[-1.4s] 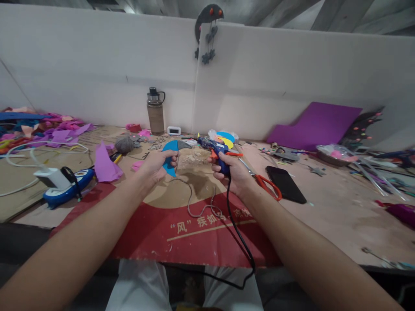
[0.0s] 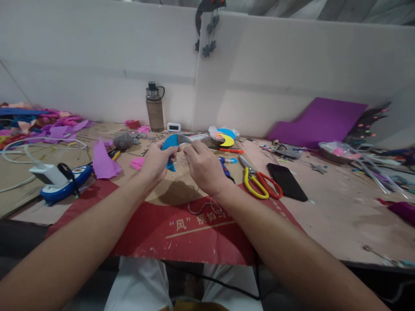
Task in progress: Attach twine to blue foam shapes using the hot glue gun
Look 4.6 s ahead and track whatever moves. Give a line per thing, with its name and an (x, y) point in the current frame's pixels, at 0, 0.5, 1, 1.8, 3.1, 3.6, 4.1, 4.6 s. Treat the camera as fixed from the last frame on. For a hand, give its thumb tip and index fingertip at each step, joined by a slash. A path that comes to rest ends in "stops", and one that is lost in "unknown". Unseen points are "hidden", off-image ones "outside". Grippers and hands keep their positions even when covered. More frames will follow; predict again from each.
blue and grey foam crescent: (171, 143) (178, 149) (185, 154) (187, 153) (190, 169) (193, 174) (194, 176) (189, 162)
length of grey twine: (198, 207) (201, 205) (214, 197) (214, 198) (212, 197) (216, 199) stops
left hand: (181, 149)/(175, 148) (185, 156)/(183, 154) (191, 163)/(191, 160) (196, 161)/(190, 159) (190, 169)/(196, 167) (191, 172)/(198, 171) (192, 171)/(198, 173) (191, 162)/(196, 158)
right hand: (189, 155)/(183, 155) (190, 148)/(187, 152) (199, 143)/(196, 146) (197, 146)/(198, 150) (196, 164)/(201, 165) (199, 164)/(202, 165) (197, 164)/(201, 166) (196, 159)/(200, 162)

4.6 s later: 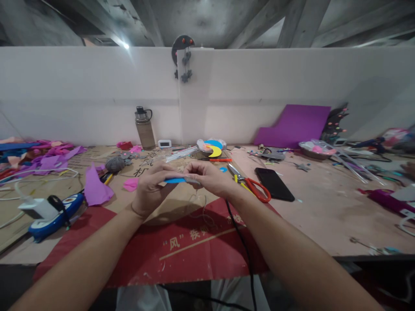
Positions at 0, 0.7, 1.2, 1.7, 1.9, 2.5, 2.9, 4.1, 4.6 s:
blue and grey foam crescent: (177, 181) (174, 175) (171, 174) (178, 152) (177, 152) (179, 152) (182, 154) (193, 149) (176, 163)
left hand: (179, 180)/(183, 176) (177, 175)/(179, 172) (173, 175)/(181, 173) (176, 170)/(176, 168) (183, 173)/(183, 172) (183, 173)/(180, 173) (185, 175)/(182, 175) (177, 166)/(177, 170) (169, 161)/(175, 180)
right hand: (182, 177)/(188, 179) (190, 158)/(186, 173) (183, 175)/(187, 184) (189, 162)/(194, 172) (188, 165)/(191, 173) (191, 163)/(190, 168) (192, 162)/(192, 167) (194, 160)/(199, 166) (187, 172)/(187, 176)

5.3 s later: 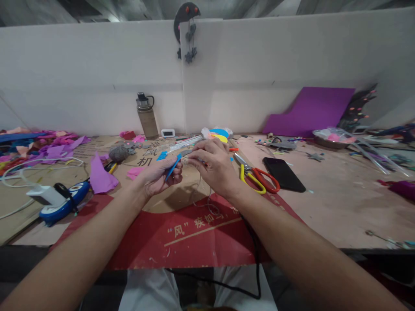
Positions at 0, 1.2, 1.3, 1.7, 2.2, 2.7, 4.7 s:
blue hot glue gun: hidden (210, 157) (217, 141) (202, 142) (200, 144) (200, 144) (196, 149)
blue and grey foam crescent: (174, 166) (153, 157) (152, 155) (153, 157) (156, 159) (156, 159) (157, 153)
length of grey twine: (209, 200) (194, 192) (194, 191) (192, 191) stops
left hand: (177, 160)/(179, 161) (163, 147)/(161, 145) (162, 147)/(159, 144) (162, 148)/(161, 147) (166, 148)/(165, 149) (165, 149)/(166, 149) (153, 140)/(153, 147)
right hand: (191, 159)/(189, 159) (211, 164)/(213, 162) (210, 157)/(210, 154) (193, 159)/(191, 154) (191, 161)/(190, 157) (190, 161)/(191, 158) (189, 164)/(187, 160)

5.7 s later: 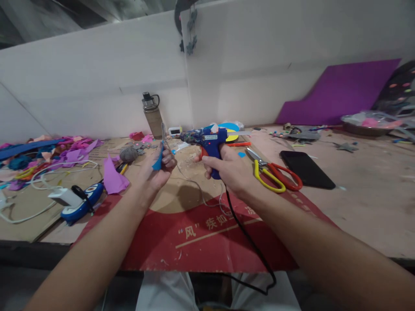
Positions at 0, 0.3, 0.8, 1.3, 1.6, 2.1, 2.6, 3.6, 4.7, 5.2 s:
blue hot glue gun: (212, 142) (215, 141) (205, 145) (211, 144) (215, 157) (227, 161) stops
blue and grey foam crescent: (160, 154) (162, 153) (168, 157) (159, 150) (163, 156) (174, 162) (173, 162) (181, 160) (187, 168) (188, 168)
length of grey twine: (200, 190) (200, 190) (200, 191) (200, 191) (202, 194) (223, 204) (225, 207) (192, 174) (220, 198) (220, 198)
left hand: (163, 144)/(162, 149) (165, 143)/(163, 151) (163, 143)/(165, 150) (157, 140)/(158, 146) (167, 147)/(169, 147) (182, 146)/(183, 153) (182, 150)/(182, 153) (180, 148)/(178, 151) (194, 154)/(193, 164) (195, 159)/(194, 163)

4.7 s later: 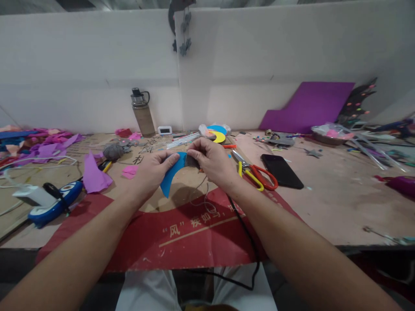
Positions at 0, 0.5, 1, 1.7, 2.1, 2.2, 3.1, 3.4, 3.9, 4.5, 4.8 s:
blue and grey foam crescent: (174, 168) (175, 167) (176, 168) (169, 163) (170, 163) (170, 163) (173, 159) (176, 153) (177, 150) (166, 150) (168, 150)
left hand: (181, 155)/(180, 164) (182, 159)/(181, 163) (181, 162)/(181, 162) (183, 160)/(178, 158) (185, 167)/(178, 157) (185, 168)/(177, 155) (178, 171)/(180, 160) (154, 146)/(153, 149) (188, 160)/(187, 160) (181, 156)/(178, 160) (184, 158)/(180, 164)
right hand: (188, 150)/(191, 154) (187, 150)/(193, 156) (186, 155)/(191, 162) (183, 157)/(191, 164) (181, 158)/(191, 165) (181, 160)/(191, 164) (186, 156)/(193, 163) (191, 150)/(195, 156) (192, 150)/(194, 156) (185, 151)/(186, 160) (186, 154)/(188, 161)

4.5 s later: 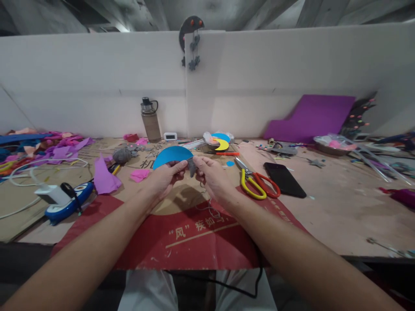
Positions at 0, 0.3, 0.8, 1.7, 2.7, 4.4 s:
blue and grey foam crescent: (175, 155) (177, 156) (191, 146) (183, 150) (172, 149) (151, 138)
length of grey twine: (210, 204) (209, 202) (211, 203) (211, 201) (212, 199) (181, 199)
left hand: (189, 161)/(185, 165) (192, 163)/(187, 168) (191, 166)/(188, 171) (198, 155)/(191, 162) (182, 155)/(179, 157) (166, 144)/(161, 148)
right hand: (193, 157)/(193, 165) (194, 159)/(195, 167) (206, 152)/(210, 159) (202, 152)/(199, 157) (201, 157)/(202, 163) (209, 177)/(212, 178)

